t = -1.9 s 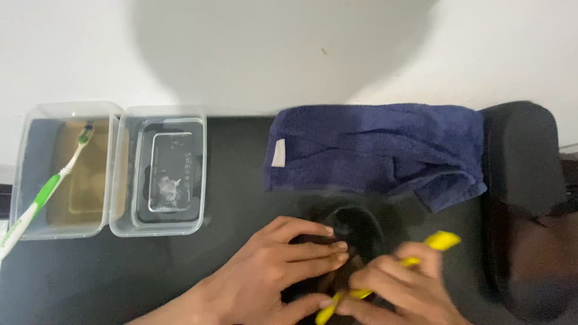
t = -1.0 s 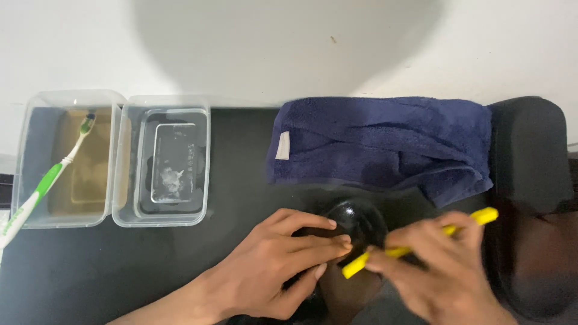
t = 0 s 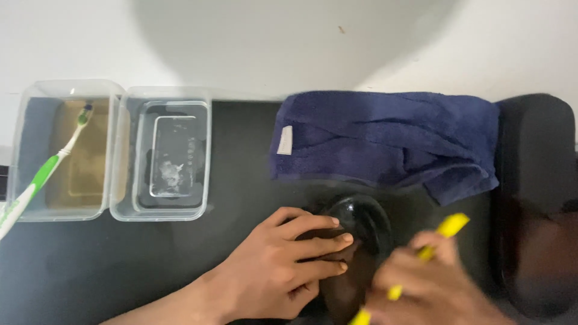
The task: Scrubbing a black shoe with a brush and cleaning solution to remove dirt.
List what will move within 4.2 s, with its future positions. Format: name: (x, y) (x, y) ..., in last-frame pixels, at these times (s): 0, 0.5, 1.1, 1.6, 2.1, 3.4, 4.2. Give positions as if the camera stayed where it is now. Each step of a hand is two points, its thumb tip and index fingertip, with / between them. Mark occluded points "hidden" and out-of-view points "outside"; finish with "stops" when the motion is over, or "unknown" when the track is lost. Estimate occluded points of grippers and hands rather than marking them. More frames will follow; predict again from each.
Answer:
yellow brush: (406, 275) (454, 260) (434, 267) (461, 249) (443, 249) (403, 278) (419, 265)
left hand: (321, 267)/(345, 270) (319, 272)/(343, 276) (323, 274)/(345, 277) (321, 273)/(343, 278) (321, 266)/(336, 263) (325, 273)/(352, 250) (326, 275)/(353, 248)
right hand: (378, 295)/(385, 301) (407, 272)/(392, 280) (394, 291)/(396, 306) (411, 271)/(396, 289) (388, 270)/(380, 265) (345, 283)/(359, 285) (360, 270)/(368, 267)

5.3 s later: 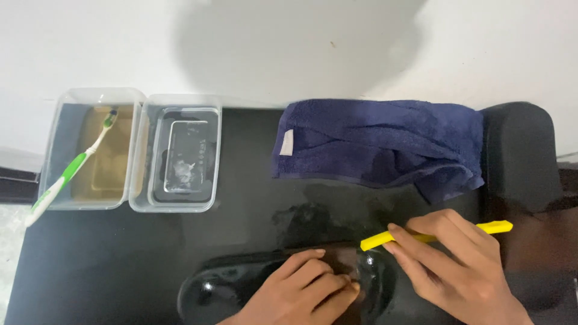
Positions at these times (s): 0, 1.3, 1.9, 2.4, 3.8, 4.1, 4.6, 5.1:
yellow brush: (435, 235) (444, 237) (435, 239) (398, 287) (384, 259) (383, 267) (407, 253) (385, 273)
black sandal with brown strap: (287, 289) (311, 261) (325, 250) (322, 250) (315, 247) (318, 250) (320, 244) (322, 245)
left hand: (353, 299)/(357, 292) (345, 301)/(348, 262) outside/(358, 269) (306, 301)/(329, 282) (304, 306)/(317, 299) (287, 306)/(308, 303) (291, 306)/(305, 301) (293, 312)/(306, 306)
right hand: (391, 243)/(390, 230) (381, 252)/(390, 233) (380, 261)/(383, 237) (346, 305)/(354, 297) (348, 274)/(342, 282) (341, 283)/(343, 285) (348, 276)/(348, 273) (343, 279)/(343, 292)

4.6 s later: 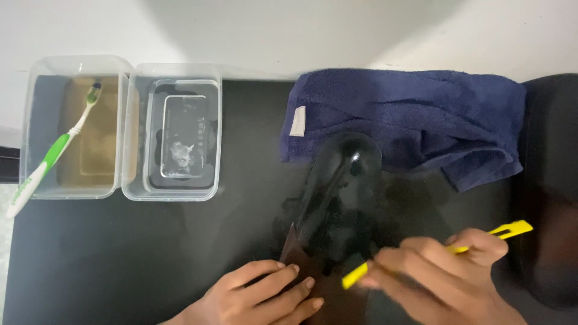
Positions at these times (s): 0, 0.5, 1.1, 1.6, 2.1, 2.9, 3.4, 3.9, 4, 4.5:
yellow brush: (437, 253) (409, 272) (398, 275) (411, 275) (416, 261) (430, 268) (400, 286) (452, 261) (459, 259) (413, 274)
left hand: (304, 304)/(320, 300) (308, 313)/(322, 306) (312, 300)/(320, 293) (315, 303)/(325, 296) stops
right hand: (368, 275)/(367, 272) (362, 278)/(361, 291) (354, 285)/(357, 299) (359, 288)/(363, 285) (356, 281)/(366, 283) (352, 278)/(356, 279) (386, 240)/(377, 246) (381, 282)/(384, 283) (376, 260)/(392, 268) (359, 272)/(369, 284)

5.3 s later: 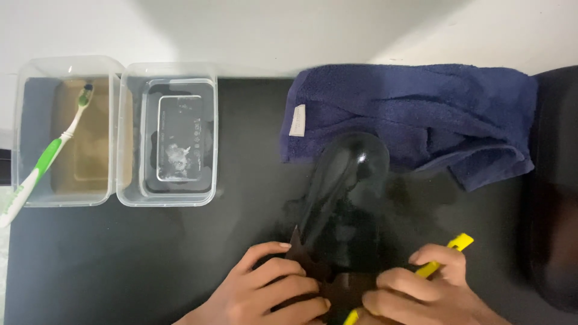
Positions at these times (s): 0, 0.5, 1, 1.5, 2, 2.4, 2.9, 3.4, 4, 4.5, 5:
yellow brush: (406, 283) (430, 257) (410, 280) (420, 271) (422, 278) (411, 289) (418, 283) (400, 294) (443, 261) (419, 286) (440, 248)
right hand: (366, 291)/(371, 302) (366, 289)/(375, 292) (370, 295)/(364, 310) (362, 291)/(377, 296) (367, 295)/(375, 296) (403, 291)/(410, 284) (368, 297)/(368, 291) (374, 301)/(371, 301) (366, 282)/(373, 278) (355, 305)/(372, 276) (383, 263)/(378, 274)

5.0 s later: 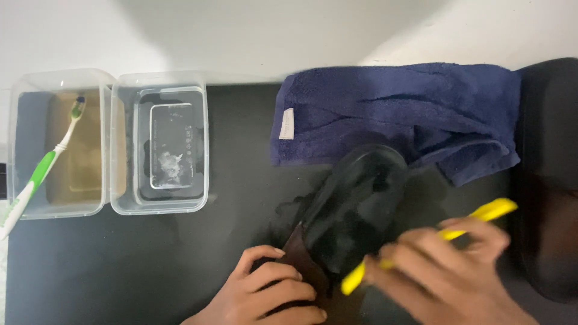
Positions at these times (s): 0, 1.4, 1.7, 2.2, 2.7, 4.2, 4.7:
yellow brush: (428, 245) (419, 243) (414, 244) (411, 255) (417, 251) (409, 266) (424, 255)
black sandal with brown strap: (340, 242) (349, 253) (348, 251) (349, 252) (348, 252) stops
right hand: (374, 261)/(369, 272) (368, 257)/(360, 268) (367, 253)/(357, 267) (372, 256)/(357, 270) (371, 259)/(354, 275) (377, 275)/(359, 281) (375, 272)/(361, 281)

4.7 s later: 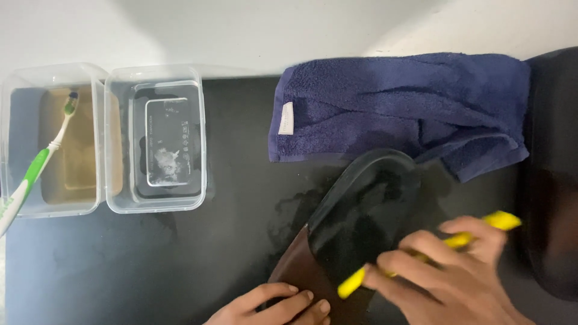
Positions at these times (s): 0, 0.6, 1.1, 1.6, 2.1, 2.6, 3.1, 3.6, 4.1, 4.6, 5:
yellow brush: (427, 254) (413, 273) (433, 264) (404, 269) (390, 269) (415, 267) (424, 250) (409, 267) (414, 273) (451, 256) (464, 255)
left hand: (310, 322)/(331, 306) (308, 323)/(331, 304) (308, 323)/(332, 308) (306, 322)/(329, 305) (305, 324)/(327, 312) outside/(328, 313) outside/(327, 315) outside/(331, 313) outside/(327, 318) stops
right hand: (376, 270)/(363, 280) (371, 287)/(358, 296) (377, 274)/(362, 284) (370, 286)/(356, 296) (362, 292)/(351, 295) (374, 289)/(362, 300) (377, 269)/(365, 285) (374, 273)/(371, 291) (381, 285)/(391, 283) (388, 274)/(373, 273) (368, 274)/(374, 274)

